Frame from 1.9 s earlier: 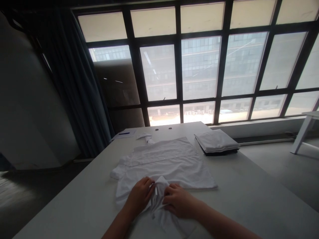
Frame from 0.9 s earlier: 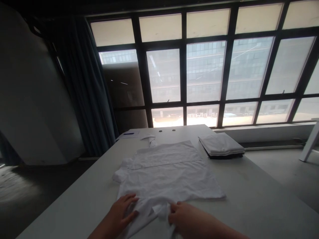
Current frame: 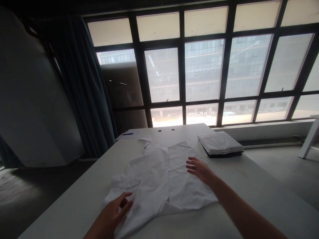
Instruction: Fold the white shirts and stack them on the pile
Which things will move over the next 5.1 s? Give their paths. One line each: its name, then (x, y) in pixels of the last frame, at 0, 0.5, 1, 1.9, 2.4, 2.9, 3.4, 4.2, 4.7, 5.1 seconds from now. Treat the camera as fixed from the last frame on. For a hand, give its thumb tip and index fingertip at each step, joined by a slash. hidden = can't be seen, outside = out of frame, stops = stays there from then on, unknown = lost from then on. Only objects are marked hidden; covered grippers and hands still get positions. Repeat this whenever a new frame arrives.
white long-sleeved shirt: (165, 179) (165, 179) (166, 182) (166, 186) (166, 186) (169, 198) stops
left hand: (132, 200)/(133, 197) outside/(133, 208) (123, 216)/(128, 204) (135, 202)/(136, 197) (169, 233)/(172, 225) (161, 227)/(164, 223) (151, 206)/(152, 192) (153, 209)/(155, 195) (153, 212)/(157, 197) (152, 212)/(156, 194)
right hand: (189, 161)/(188, 160) (170, 215)/(162, 202) (172, 220)/(164, 210) (171, 216)/(165, 214) (176, 193)/(172, 191) (176, 215)/(179, 214) (172, 192)/(169, 181) (176, 183)/(175, 185) (178, 186)/(176, 174) (186, 177)/(187, 164)

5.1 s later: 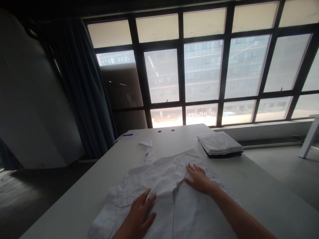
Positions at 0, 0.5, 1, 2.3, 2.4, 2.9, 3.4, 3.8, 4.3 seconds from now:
white long-sleeved shirt: (168, 198) (168, 198) (168, 196) (172, 189) (171, 190) stops
left hand: (151, 214)/(156, 196) (169, 232)/(173, 223) outside/(175, 221) outside outside (163, 235)/(166, 205) outside/(165, 210) (158, 237)/(163, 211) outside/(164, 210)
right hand: (185, 178)/(186, 165) (188, 174)/(186, 163) (186, 171)/(187, 162) (180, 193)/(178, 188) (182, 191)/(179, 187) (184, 193)/(180, 189) (188, 168)/(190, 168) (187, 166)/(187, 162) (189, 165)/(190, 158)

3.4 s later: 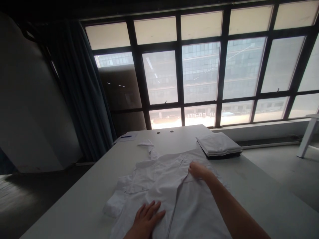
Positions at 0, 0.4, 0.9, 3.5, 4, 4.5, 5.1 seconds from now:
white long-sleeved shirt: (170, 193) (170, 194) (170, 194) hidden (170, 194) (169, 194) (171, 199)
right hand: (187, 169)/(190, 170) (187, 168)/(187, 164) (189, 167)/(189, 159) unknown

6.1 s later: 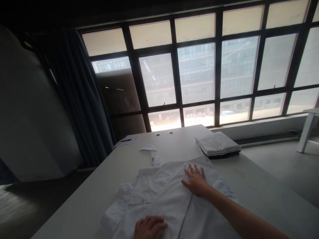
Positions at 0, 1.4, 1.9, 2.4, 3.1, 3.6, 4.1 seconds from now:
white long-sleeved shirt: (172, 202) (175, 207) stops
left hand: outside/(167, 226) (159, 169)/(156, 164) (151, 168)/(149, 163) unknown
right hand: (182, 180)/(185, 168) (182, 185)/(182, 177) (182, 185)/(181, 179) (182, 185)/(181, 178) (182, 185)/(182, 179) (177, 188)/(179, 187) (170, 193)/(171, 196)

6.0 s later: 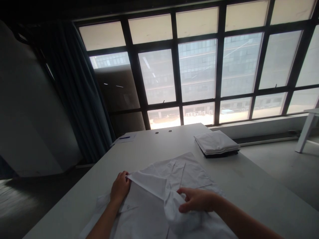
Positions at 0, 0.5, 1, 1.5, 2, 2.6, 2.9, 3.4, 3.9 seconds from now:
left hand: (127, 177)/(129, 176) (125, 178)/(129, 176) (151, 193)/(157, 187) (152, 211)/(156, 209) (146, 174)/(150, 174) (151, 166)/(149, 164) (149, 169)/(147, 167) (138, 172)/(134, 175) (123, 177)/(121, 181)
right hand: (182, 213)/(175, 198) (202, 203)/(194, 185) (195, 222)/(193, 221) (208, 196)/(207, 192) (212, 211)/(204, 202) (214, 210)/(209, 205) (216, 210)/(211, 205) (217, 215)/(213, 214) (215, 212)/(213, 213)

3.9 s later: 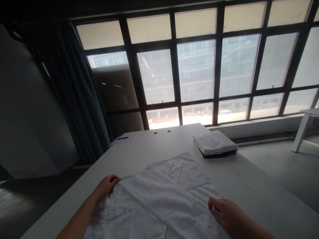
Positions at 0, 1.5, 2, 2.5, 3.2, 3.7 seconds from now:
white long-sleeved shirt: (165, 200) (161, 191) (161, 187) stops
left hand: (121, 178)/(119, 182) (150, 180)/(146, 170) (171, 209)/(171, 185) (151, 238)/(158, 211) (144, 229)/(146, 229) (150, 228)/(153, 230)
right hand: (214, 212)/(211, 213) (196, 210)/(188, 188) (195, 204)/(185, 186) (192, 223)/(182, 201) (191, 209)/(190, 211) (190, 210)/(190, 212)

